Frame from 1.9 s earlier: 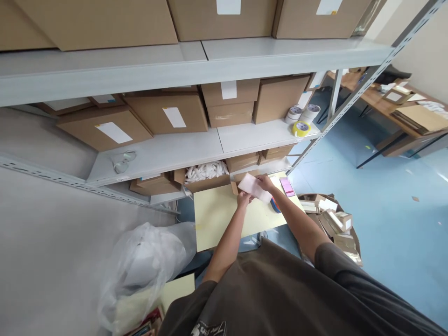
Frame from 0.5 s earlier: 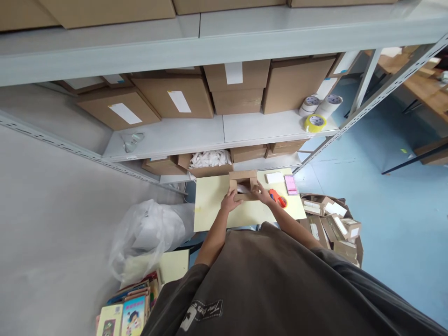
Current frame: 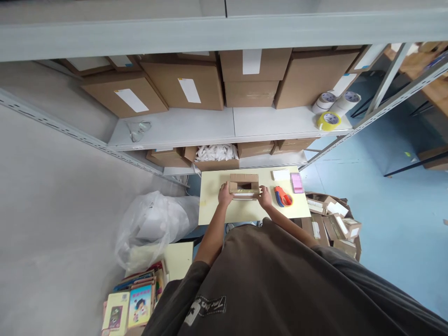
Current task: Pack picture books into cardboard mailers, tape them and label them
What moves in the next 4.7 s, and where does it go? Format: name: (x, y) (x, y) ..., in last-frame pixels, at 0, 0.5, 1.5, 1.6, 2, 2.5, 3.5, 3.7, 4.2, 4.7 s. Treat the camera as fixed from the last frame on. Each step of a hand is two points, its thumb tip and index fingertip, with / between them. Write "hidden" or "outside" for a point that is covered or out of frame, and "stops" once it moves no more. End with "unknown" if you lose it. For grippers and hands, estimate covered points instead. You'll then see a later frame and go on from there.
small brown cardboard mailer box: (244, 186) (241, 188) (255, 192) (257, 192) (258, 192) (256, 193) (254, 203) (254, 203) (254, 203) (252, 194)
orange and blue tape dispenser: (283, 197) (283, 197) (282, 195) (280, 194) (280, 194) (272, 188) (260, 194) (262, 194) (269, 194) (269, 193)
left hand: (234, 194)/(228, 182) (231, 183)/(229, 179) (239, 188)/(234, 184) (239, 189)/(235, 185) (241, 189)/(236, 186) (243, 189)/(239, 186) (250, 187)/(250, 189) (250, 189)/(250, 189) (228, 189)/(229, 189) (238, 193)/(237, 191)
right hand: (256, 194)/(258, 187) (255, 196)/(263, 188) (289, 197)/(287, 195) (285, 199)/(282, 199) (278, 202)/(278, 198) (272, 194)/(274, 193) (261, 196)/(267, 197) (261, 196)/(266, 197) (266, 195)/(276, 196) (265, 194)/(275, 195)

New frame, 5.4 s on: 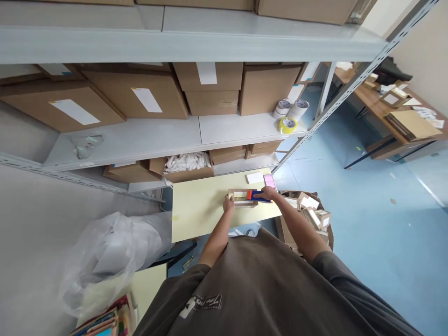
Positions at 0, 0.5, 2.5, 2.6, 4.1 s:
small brown cardboard mailer box: (242, 198) hidden (215, 204) (218, 203) (224, 204)
orange and blue tape dispenser: (258, 195) (258, 193) (224, 201) (227, 200) (231, 197)
right hand: (254, 196)/(263, 196) (252, 194)/(261, 195) (219, 203)/(228, 197) (222, 203)/(231, 197) (225, 201)/(234, 194)

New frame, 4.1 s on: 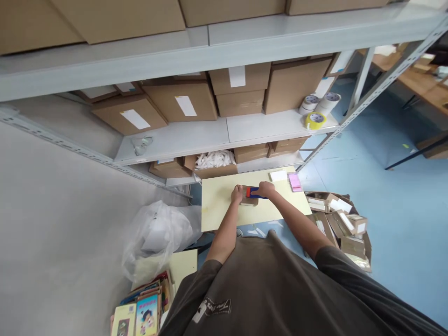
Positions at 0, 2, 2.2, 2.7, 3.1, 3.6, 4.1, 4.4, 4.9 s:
small brown cardboard mailer box: (249, 198) (255, 186) stops
orange and blue tape dispenser: (255, 192) (279, 200) stops
white shipping label: hidden hidden hidden hidden (276, 174) (278, 170) (259, 173) (260, 176) (255, 175)
left hand: (241, 185)/(242, 187) (252, 198)/(247, 192) (250, 199)/(247, 193) (263, 181)/(262, 177) (274, 174)/(270, 174) (271, 171)/(272, 174) (251, 173)/(249, 176) stops
right hand: (250, 195)/(258, 190) (259, 203)/(263, 195) unknown

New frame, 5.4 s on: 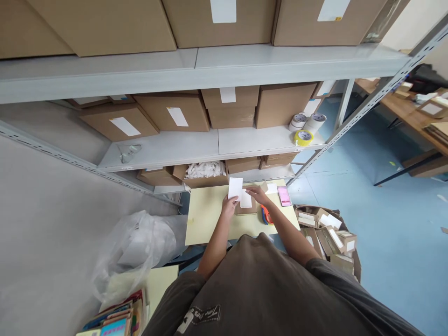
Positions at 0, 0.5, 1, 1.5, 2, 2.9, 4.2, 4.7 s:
white shipping label: (235, 189) (213, 195) (223, 195) (252, 196) (255, 197) (243, 194) (259, 201) (270, 201)
left hand: (239, 196)/(235, 193) (213, 200)/(214, 201) (222, 198)/(216, 193) (250, 203)/(249, 200) (253, 203)/(252, 202) (239, 200)/(234, 199) (260, 201)/(259, 199) (272, 200)/(271, 198)
right hand: (246, 191)/(246, 192) (223, 201)/(225, 203) (232, 201)/(235, 205) (250, 201)/(248, 202) (254, 201)/(254, 202) (258, 191)/(258, 188) (261, 199)/(259, 204) (273, 200)/(271, 203)

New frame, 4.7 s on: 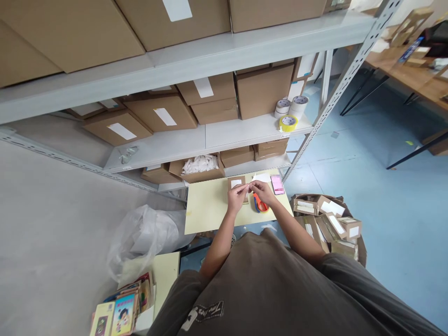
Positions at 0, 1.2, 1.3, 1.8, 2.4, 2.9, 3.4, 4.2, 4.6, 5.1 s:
small brown cardboard mailer box: (237, 188) (237, 188) (237, 188) (237, 188) (237, 188) (237, 188) (237, 188) (238, 190) (240, 190) (225, 191)
white shipping label: (248, 188) (236, 182) (216, 180) (177, 190) (176, 192) (234, 191) (239, 193) (239, 193) (239, 192) hidden
white label backing paper: hidden hidden (235, 181) (203, 169) hidden hidden hidden hidden hidden hidden
left hand: (248, 186)/(250, 185) (228, 180)/(229, 184) (207, 179)/(209, 185) (174, 190)/(179, 193) (178, 194)/(181, 196) (227, 196)/(228, 197) (237, 196)/(238, 200) (238, 195)/(238, 191) (240, 199)/(240, 190) (218, 199)/(213, 193)
right hand: (249, 186)/(249, 190) (246, 183)/(246, 186) (245, 180)/(245, 183) (203, 166)/(210, 170) (196, 181)/(202, 186) (234, 192)/(235, 195) (242, 193)/(242, 194) (243, 193)/(245, 185) (244, 200)/(247, 193) (227, 197)/(231, 196)

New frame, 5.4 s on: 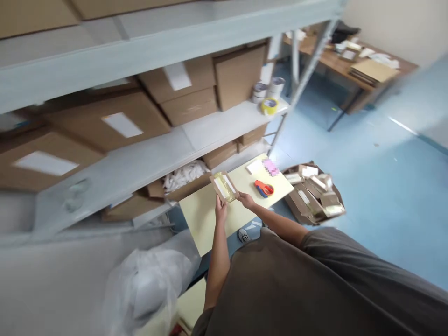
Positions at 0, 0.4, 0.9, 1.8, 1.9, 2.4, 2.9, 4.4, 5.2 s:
small brown cardboard mailer box: (224, 188) (279, 169) (328, 185) (327, 201) (327, 201) (327, 201) (327, 201) hidden hidden
orange and blue tape dispenser: (264, 189) (264, 189) (264, 189) (264, 189) (264, 189) (264, 189) (265, 187) (259, 177) (253, 165)
left hand: (230, 198)/(218, 191) (282, 182)/(278, 167) (352, 196)/(336, 180) (296, 173)/(293, 166) (281, 175)/(278, 168) (231, 188)/(227, 182) (251, 190)/(247, 184) (245, 178)/(245, 179) (236, 170)/(229, 165)

